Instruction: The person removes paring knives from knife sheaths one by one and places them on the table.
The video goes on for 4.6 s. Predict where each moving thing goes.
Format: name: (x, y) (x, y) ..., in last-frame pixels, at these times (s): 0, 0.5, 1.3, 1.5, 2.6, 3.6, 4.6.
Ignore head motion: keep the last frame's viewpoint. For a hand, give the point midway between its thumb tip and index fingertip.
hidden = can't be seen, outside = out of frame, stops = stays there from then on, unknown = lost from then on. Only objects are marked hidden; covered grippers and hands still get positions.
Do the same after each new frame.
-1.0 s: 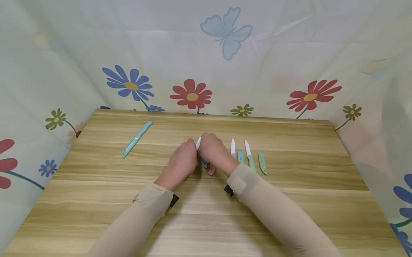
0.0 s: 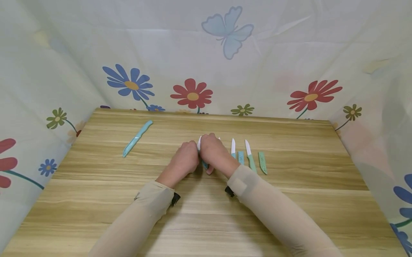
blue-handled paring knife: (198, 150) (198, 153) (196, 160) stops
blue-handled paring knife: (140, 133) (140, 133) (140, 133) (140, 133) hidden (149, 144) (159, 144)
blue knife sheath: (129, 146) (129, 146) (129, 146) (129, 146) hidden (148, 155) (164, 153)
left hand: (192, 155) (189, 150) (171, 134) (165, 132) (146, 123) (147, 127) (152, 132)
right hand: (200, 153) (202, 150) (194, 146) (191, 147) (180, 152) (176, 153) (167, 160)

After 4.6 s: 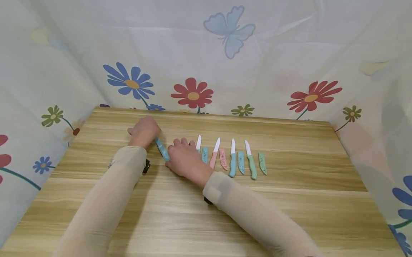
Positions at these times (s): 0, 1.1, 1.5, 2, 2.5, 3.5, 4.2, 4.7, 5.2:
blue-handled paring knife: (159, 143) (164, 137) (172, 134) (184, 133) (198, 135) (214, 140) stops
blue knife sheath: (164, 153) (172, 147) (182, 145) (195, 143) (212, 142) (229, 142) stops
left hand: (152, 131) (154, 127) (161, 121) (170, 121) (180, 126) (193, 135) (195, 139) (196, 134) (201, 134)
right hand: (167, 159) (176, 153) (185, 150) (198, 149) (214, 145) (229, 144) stops

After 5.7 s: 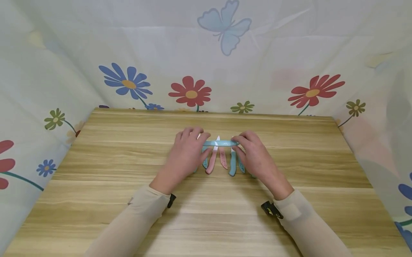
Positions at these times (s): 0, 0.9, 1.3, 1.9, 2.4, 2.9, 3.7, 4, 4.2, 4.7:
blue-handled paring knife: (212, 143) (212, 144) (212, 145) (215, 150) stops
blue knife sheath: (227, 143) (226, 144) (226, 145) (228, 151) stops
left hand: (206, 143) (205, 143) (204, 145) (204, 150) (208, 153) stops
right hand: (227, 144) (227, 144) (226, 145) (221, 149) (219, 153) stops

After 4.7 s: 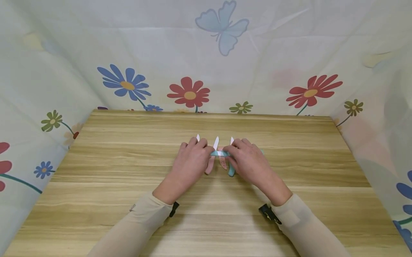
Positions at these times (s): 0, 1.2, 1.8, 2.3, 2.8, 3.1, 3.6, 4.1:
blue-handled paring knife: (214, 153) (212, 152) (211, 151) (210, 150) (209, 150) (209, 150) (208, 150) (205, 148)
left hand: (206, 155) (204, 152) (202, 151) (201, 151) (200, 151) (199, 151) (198, 150) (196, 147)
right hand: (220, 154) (223, 153) (224, 152) (224, 152) (225, 151) (225, 151) (227, 150) (228, 149)

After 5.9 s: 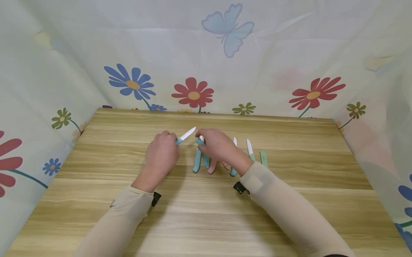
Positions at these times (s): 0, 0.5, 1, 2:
blue knife sheath: (201, 143) (193, 151) (189, 162) (188, 164)
right hand: (193, 142) (187, 142) (184, 151) (184, 153)

